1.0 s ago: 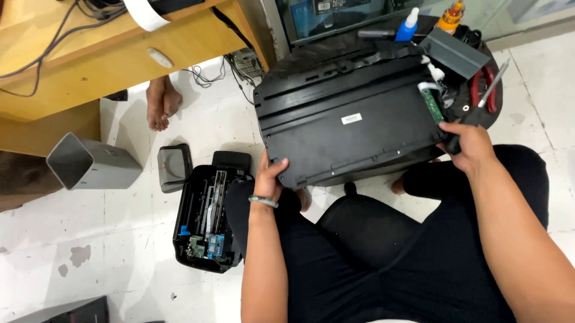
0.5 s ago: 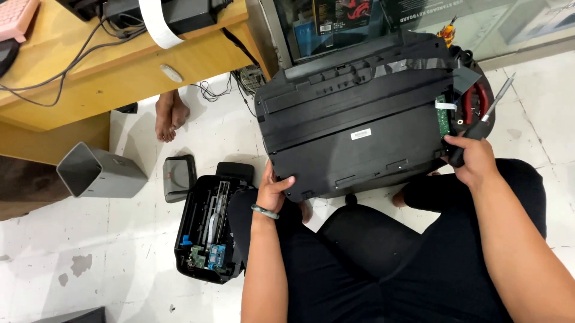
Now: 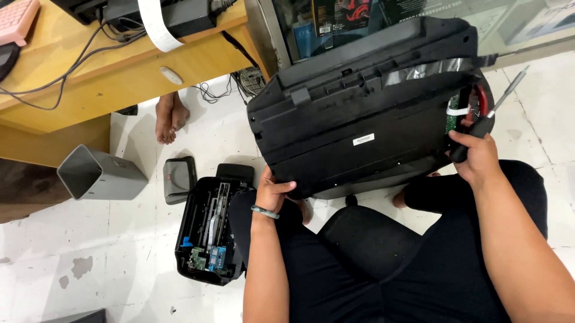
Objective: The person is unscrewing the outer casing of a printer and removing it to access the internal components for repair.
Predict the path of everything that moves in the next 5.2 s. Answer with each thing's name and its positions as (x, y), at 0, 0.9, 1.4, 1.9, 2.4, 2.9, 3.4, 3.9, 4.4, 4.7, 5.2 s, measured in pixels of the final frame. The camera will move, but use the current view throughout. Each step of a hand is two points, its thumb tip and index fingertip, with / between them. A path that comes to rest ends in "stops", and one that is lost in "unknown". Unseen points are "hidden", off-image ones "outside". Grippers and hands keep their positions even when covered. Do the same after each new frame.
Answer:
black printer scanner casing: (361, 115) (355, 121) (357, 121) (358, 122) (372, 159) (360, 159) (350, 144) (346, 121) (343, 122) (338, 122) (327, 126)
black-handled screwdriver: (490, 117) (476, 121) (469, 121) (491, 119) (526, 121) (524, 129) (522, 127) (521, 125) (511, 123) (502, 121) (482, 114)
left hand: (295, 183)/(284, 156) (286, 185)/(275, 155) (288, 186)/(278, 152) (286, 184)/(273, 160) (277, 172)/(275, 168) (271, 172)/(272, 169) (276, 172)/(269, 158) (276, 183)/(260, 162) (270, 177)/(257, 159) (267, 178)/(256, 161) (262, 180)/(250, 165)
right hand: (450, 133)/(461, 124) (441, 137)/(451, 131) (436, 135)/(448, 132) (446, 136)/(453, 126) (467, 136)/(469, 127) (468, 151)/(473, 133) (467, 151)/(475, 136) (466, 145)/(474, 126) (460, 146)/(464, 121) (458, 144)/(456, 117) (446, 144)/(442, 117)

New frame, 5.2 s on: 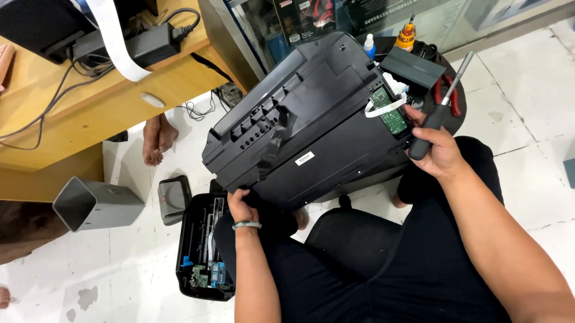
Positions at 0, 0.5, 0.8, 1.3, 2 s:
black printer scanner casing: (302, 131) (298, 136) (303, 146) (305, 149) (261, 129)
black-handled screwdriver: (444, 103) (430, 109) (428, 103) (423, 104) (393, 105)
left hand: (248, 191)/(235, 177) (232, 190)/(221, 178) (224, 189)/(234, 179) (226, 185)/(232, 180) (193, 212)/(199, 189)
right hand: (415, 136)/(408, 110) (403, 142)/(397, 114) (404, 134)/(397, 111) (396, 132)/(392, 112) (387, 130)/(398, 119)

